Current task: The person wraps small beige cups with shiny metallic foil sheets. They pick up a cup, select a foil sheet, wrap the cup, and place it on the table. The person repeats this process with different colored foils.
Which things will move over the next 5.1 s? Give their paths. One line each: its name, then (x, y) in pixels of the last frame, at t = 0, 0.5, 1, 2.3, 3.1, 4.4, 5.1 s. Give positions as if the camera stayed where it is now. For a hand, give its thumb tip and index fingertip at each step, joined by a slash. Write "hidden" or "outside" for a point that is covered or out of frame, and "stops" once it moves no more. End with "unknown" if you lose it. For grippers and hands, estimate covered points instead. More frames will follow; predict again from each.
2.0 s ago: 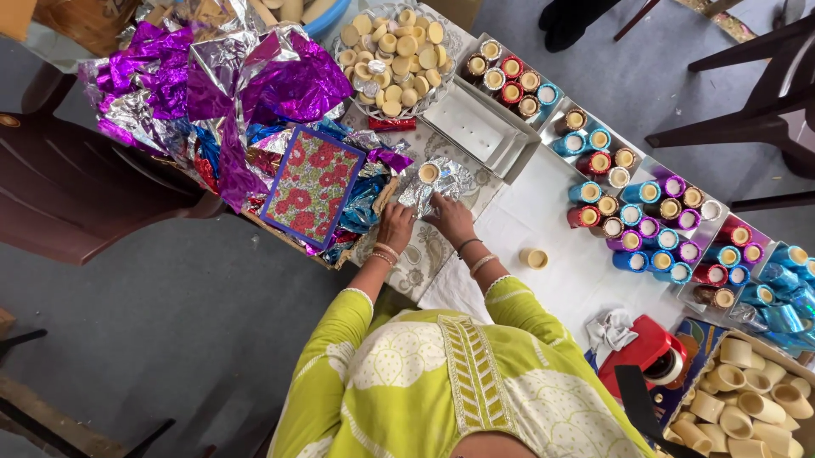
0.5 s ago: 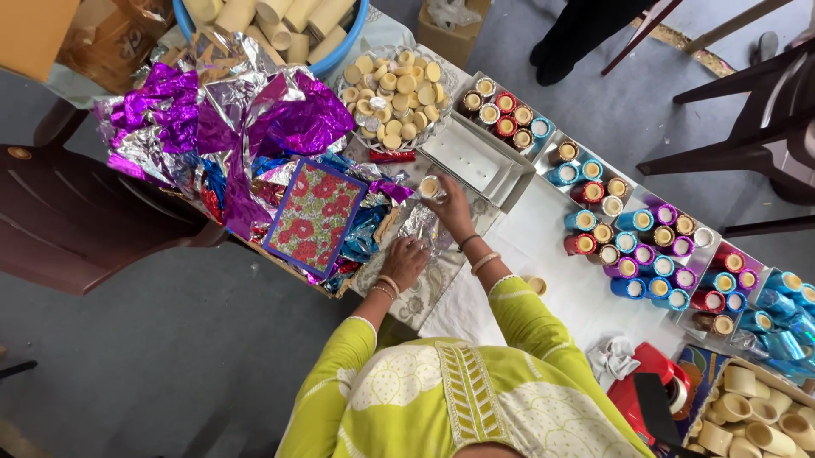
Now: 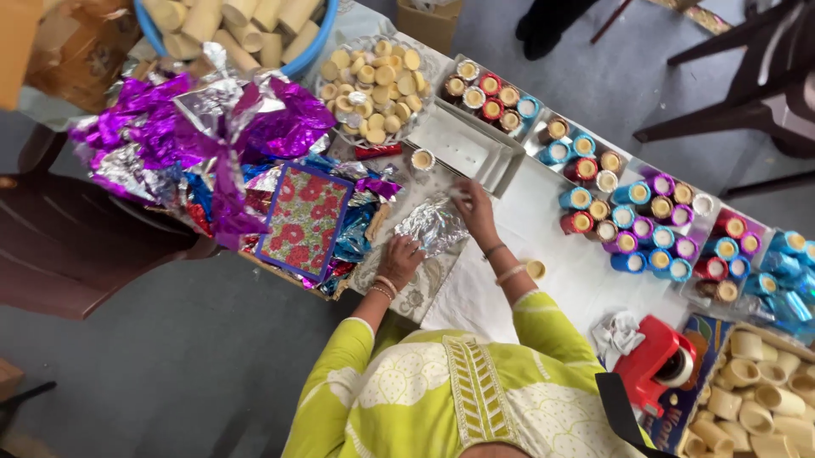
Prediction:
blue and silver foil sheet: (432, 225) (483, 268) (522, 270) (527, 274) (501, 282) (511, 269) (549, 269)
small beige cup: (535, 270) (535, 270) (535, 270) (535, 270) (535, 270) (558, 270) (532, 273)
left hand: (418, 257)/(423, 251) (461, 235)/(466, 238) (500, 248)/(500, 238) (497, 262)/(502, 243) (463, 271)/(470, 274) (483, 283)/(487, 271) (510, 280)/(513, 278)
right hand: (452, 198)/(456, 181) (522, 247)/(521, 234) (554, 272)/(549, 268) (562, 287)/(561, 284) (552, 297)/(546, 287) (543, 272)/(569, 263) (531, 284)/(541, 274)

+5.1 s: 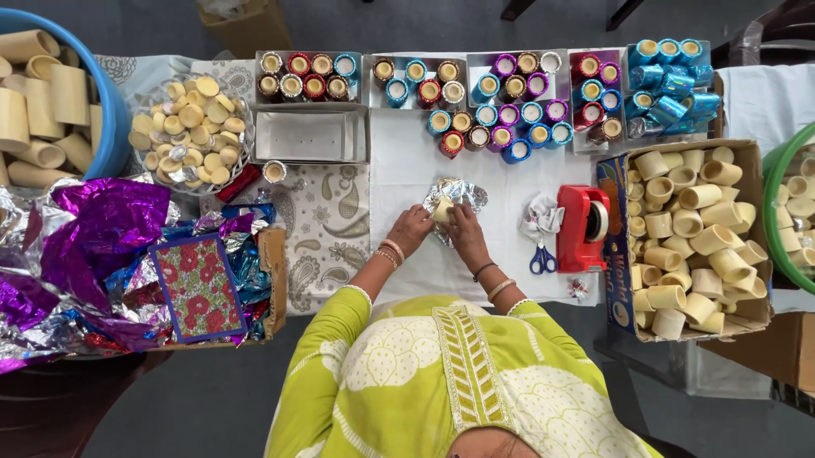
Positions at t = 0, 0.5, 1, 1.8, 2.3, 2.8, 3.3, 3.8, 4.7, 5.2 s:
blue and silver foil sheet: (456, 200) (459, 197) (454, 200) (454, 206) (455, 212) (455, 216) (456, 211) (465, 217) (442, 208) (438, 207)
left hand: (429, 228)/(430, 226) (439, 210)/(433, 205) (427, 208)/(428, 201) (443, 223)/(454, 216) (445, 214)/(453, 212) (446, 207)/(456, 202) (448, 207)/(450, 207) (447, 209)/(450, 209) (428, 199)/(428, 199) (428, 194)/(423, 185)
right hand: (445, 223)/(449, 209) (446, 219)/(451, 206) (449, 214)/(452, 204) (461, 198)/(461, 180) (462, 203)/(461, 199) (457, 213)/(455, 211) (464, 227)/(453, 213) (462, 247)/(455, 222) (454, 220)/(453, 209) (452, 219)/(452, 209)

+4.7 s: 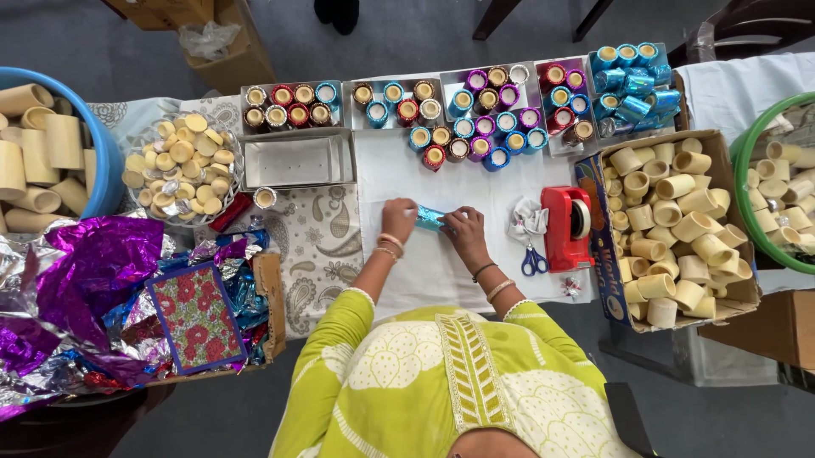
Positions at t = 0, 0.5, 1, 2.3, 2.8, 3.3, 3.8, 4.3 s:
blue and silver foil sheet: (430, 219) (426, 218) (426, 219) (443, 221) (450, 228) (440, 241) (440, 246) (440, 249)
left hand: (417, 212)/(416, 211) (417, 208)/(411, 199) (415, 205)/(405, 196) (430, 226)/(440, 218) (433, 238)/(444, 222) (443, 253)/(442, 224) (444, 259)/(443, 232) (444, 256)/(438, 231)
right hand: (442, 229)/(441, 219) (441, 229)/(439, 218) (440, 229)/(439, 219) (441, 231)/(447, 210) (457, 244)/(464, 235) (452, 233)/(449, 232) (447, 234)/(446, 236) (443, 239)/(446, 237)

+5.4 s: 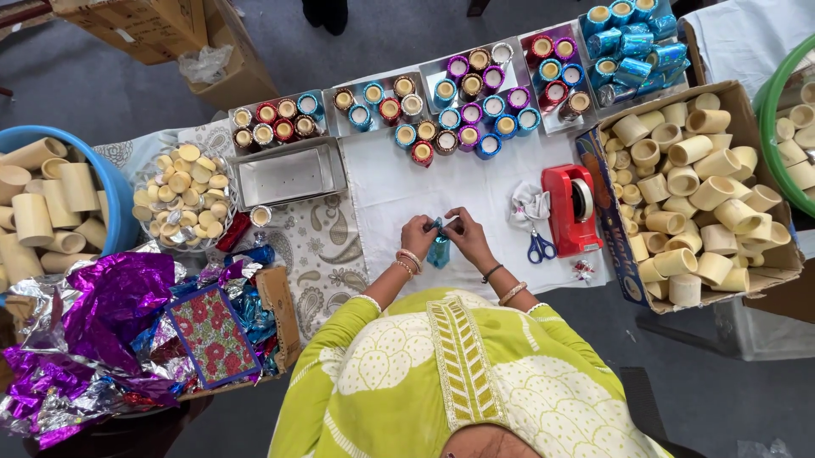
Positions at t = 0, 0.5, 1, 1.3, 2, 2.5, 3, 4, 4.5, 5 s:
blue and silver foil sheet: (438, 244) (441, 242) (440, 243) (439, 244) (438, 244) (441, 241) (442, 231) stops
left hand: (437, 228)/(433, 225) (440, 235)/(436, 219) (444, 245)/(439, 228) (443, 244)/(441, 227) (442, 245)/(440, 220) (443, 246)/(444, 232) (441, 241)/(441, 226) (433, 230)/(435, 218) stops

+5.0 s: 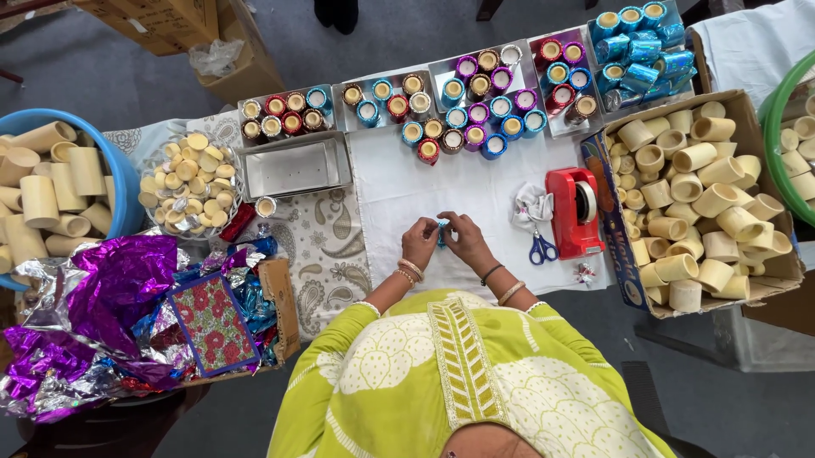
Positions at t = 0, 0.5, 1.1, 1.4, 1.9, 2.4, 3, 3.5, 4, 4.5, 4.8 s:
left hand: (438, 229)/(435, 225) (437, 235)/(440, 228) (433, 237)/(437, 228) (429, 238)/(438, 226) (431, 248)/(443, 230) (430, 248)/(441, 230) (429, 252)/(440, 234) (425, 253)/(441, 231) (425, 250)/(440, 231) (434, 244)/(445, 236) (433, 231)/(442, 224)
right hand: (444, 233)/(439, 216) (446, 233)/(438, 223) (451, 239)/(445, 231) (454, 244)/(444, 234) (460, 232)/(457, 228) (450, 236)/(448, 230) (449, 238)/(447, 232) (454, 245)/(444, 230) (507, 240)/(505, 230) (599, 235)/(604, 233) (595, 242)/(602, 238)

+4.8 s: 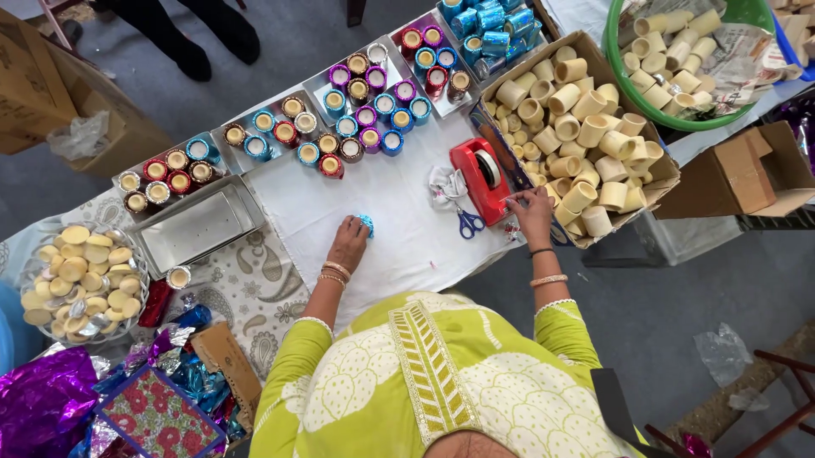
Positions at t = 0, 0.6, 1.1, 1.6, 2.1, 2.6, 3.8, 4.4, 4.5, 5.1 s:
left hand: (361, 237)/(366, 228) (355, 243)/(363, 226) (353, 245)/(362, 226) (350, 248)/(360, 227) (360, 245)/(366, 219) (361, 246)/(365, 226) (363, 251)/(367, 229) (376, 228)/(368, 200) (372, 223)/(362, 196) (369, 229)/(361, 206)
right hand: (508, 202)/(512, 197) (508, 203)/(513, 201) (509, 207)/(515, 204) (511, 210)/(512, 209) (459, 227)/(458, 227) (364, 215)/(366, 212) (369, 216)/(378, 196) (386, 198)/(386, 200) (393, 199)/(389, 201) (370, 222)/(364, 202)

